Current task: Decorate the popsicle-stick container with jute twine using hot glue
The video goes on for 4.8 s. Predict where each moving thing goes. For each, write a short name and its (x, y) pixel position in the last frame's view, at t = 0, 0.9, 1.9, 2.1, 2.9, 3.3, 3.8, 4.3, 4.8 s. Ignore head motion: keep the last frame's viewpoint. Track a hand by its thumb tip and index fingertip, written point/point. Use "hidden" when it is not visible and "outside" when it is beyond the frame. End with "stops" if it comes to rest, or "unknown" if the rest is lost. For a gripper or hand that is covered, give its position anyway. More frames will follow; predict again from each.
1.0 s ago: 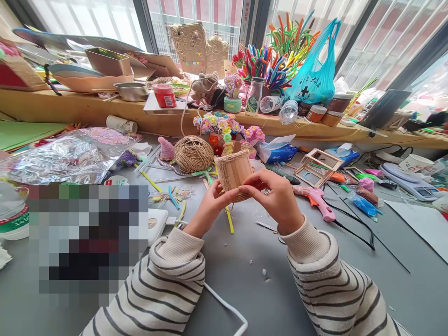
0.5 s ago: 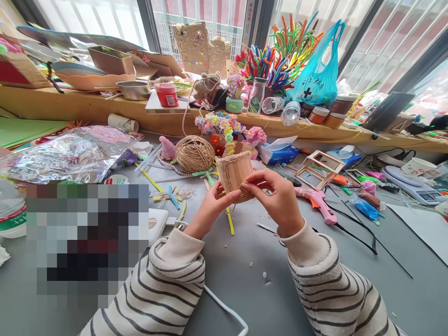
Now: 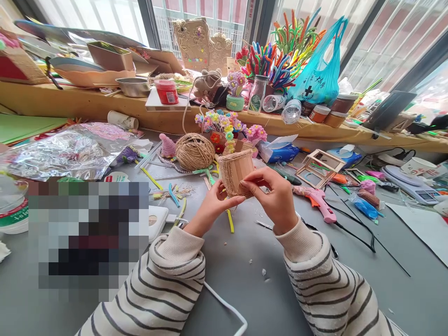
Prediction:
left hand: (243, 197)/(236, 178) (241, 194)/(239, 178) (236, 190)/(237, 178) (233, 189)/(234, 177) (234, 191)/(235, 177) (235, 192)/(236, 178) stops
right hand: (246, 182)/(245, 182) (248, 182)/(245, 182) (249, 181)/(248, 181) (263, 182)/(255, 175) (253, 206)/(251, 181) (251, 206)/(247, 182) stops

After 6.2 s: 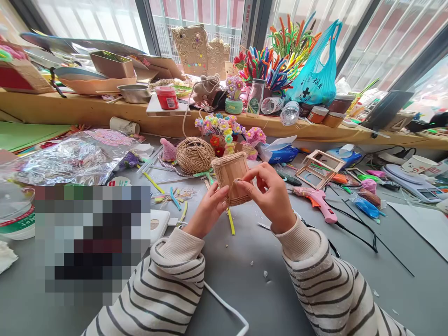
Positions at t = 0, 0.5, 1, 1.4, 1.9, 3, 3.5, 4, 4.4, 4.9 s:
popsicle-stick container with twine trim: (232, 176) (232, 178) (232, 178) (232, 178) (230, 178) (230, 183) (227, 183) (223, 179) stops
short piece of jute twine: (237, 182) (235, 177) (231, 175) (229, 175) (226, 175) (225, 187) (223, 189) (222, 194) stops
left hand: (228, 187)/(233, 177) (234, 192)/(234, 178) (234, 192)/(234, 180) (234, 191)/(234, 181) (234, 192)/(233, 181) (223, 182)/(233, 178) (221, 182)/(228, 177) (219, 181)/(222, 179) (221, 182)/(221, 183) (219, 180)/(220, 181)
right hand: (239, 182)/(243, 185) (237, 177)/(242, 179) (236, 175)/(240, 172) (234, 179)/(232, 172) (230, 183)/(228, 173) (231, 189)/(226, 181) (229, 191)/(226, 179) (227, 193)/(229, 194) (229, 189)/(232, 193) (237, 192)/(227, 190)

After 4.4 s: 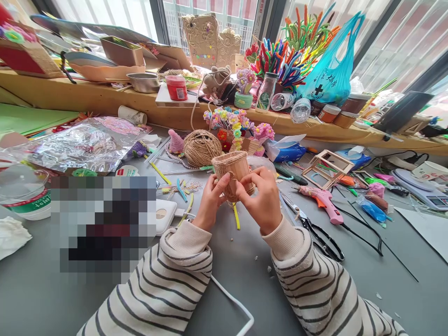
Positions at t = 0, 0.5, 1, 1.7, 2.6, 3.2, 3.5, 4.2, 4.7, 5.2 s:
right hand: (237, 183)/(240, 187) (245, 186)/(235, 184) (238, 191)/(234, 191) (238, 192)/(238, 190) (237, 191)/(239, 189) (240, 179)/(242, 180) (241, 178)/(243, 179) (243, 174)/(244, 176) (244, 173)/(246, 174) (242, 196)/(233, 190)

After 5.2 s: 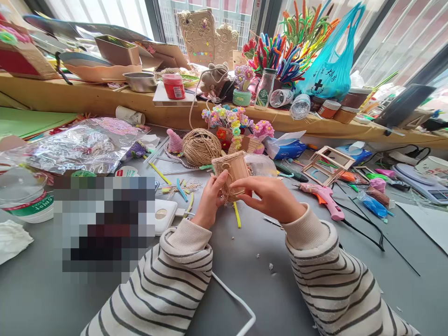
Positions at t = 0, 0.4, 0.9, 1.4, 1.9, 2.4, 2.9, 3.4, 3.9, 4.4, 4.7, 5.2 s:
popsicle-stick container with twine trim: (232, 174) (232, 174) (232, 174) (237, 179) (238, 180) (237, 180) (232, 177) (244, 175) (246, 186) stops
short piece of jute twine: (228, 192) (230, 191) (232, 191) (239, 178) (239, 177) (240, 176) (245, 176) (258, 206) (258, 216) stops
left hand: (227, 173)/(232, 173) (228, 174)/(231, 174) (228, 174)/(231, 175) (236, 177)/(232, 177) (238, 180)/(231, 177) (236, 179)/(230, 177) (232, 175)/(227, 175) (247, 180)/(235, 172) (249, 203)/(232, 173) (255, 223)/(249, 206) (253, 219)/(247, 205) (253, 214)/(242, 202)
right hand: (242, 194)/(233, 189) (239, 191)/(236, 191) (239, 189)/(237, 190) (244, 177)/(246, 175) (243, 176)/(245, 177) (243, 176)/(246, 174) (247, 175)/(251, 176) (264, 202)/(262, 198) (265, 215)/(264, 211) (262, 217)/(263, 209) (260, 218)/(259, 214) (260, 214)/(258, 215)

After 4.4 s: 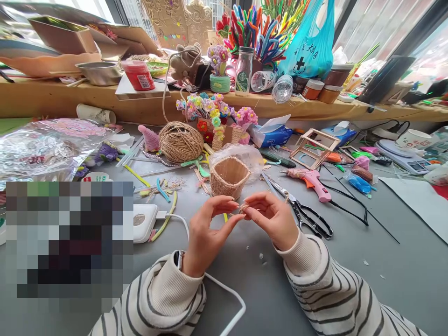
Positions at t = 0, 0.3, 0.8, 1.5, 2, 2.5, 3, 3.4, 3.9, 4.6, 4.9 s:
right hand: (246, 210)/(246, 202) (244, 212)/(243, 208) (243, 207)/(242, 209) (242, 209)/(243, 210) (244, 209)/(246, 205) (244, 210)/(243, 210) (245, 209)/(243, 212) (246, 208)/(245, 211) (246, 208)/(246, 210) (248, 206)/(249, 209) (243, 209)/(245, 211)

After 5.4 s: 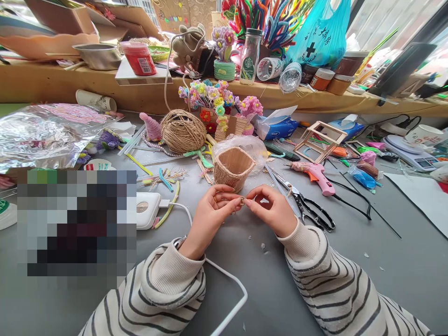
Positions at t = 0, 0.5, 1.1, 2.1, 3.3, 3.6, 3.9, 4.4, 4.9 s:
pink hot glue gun: (316, 174) (316, 174) (316, 174) (316, 174) (315, 158) (268, 163) (268, 158) (266, 163) (275, 154)
left hand: (241, 200)/(232, 191) (242, 200)/(232, 191) (243, 202)/(241, 201) (237, 197)/(238, 196) (235, 195)/(235, 193) (236, 194)/(234, 192) (235, 192)/(234, 193) (233, 184)/(232, 185) (234, 188)/(234, 188)
right hand: (246, 200)/(249, 201) (243, 200)/(245, 205) (246, 197)/(247, 203) (275, 179)/(269, 190) (310, 161)/(299, 162) (265, 164)/(260, 165) (266, 163)/(257, 164) (263, 167)/(256, 166) (268, 168)/(277, 157)

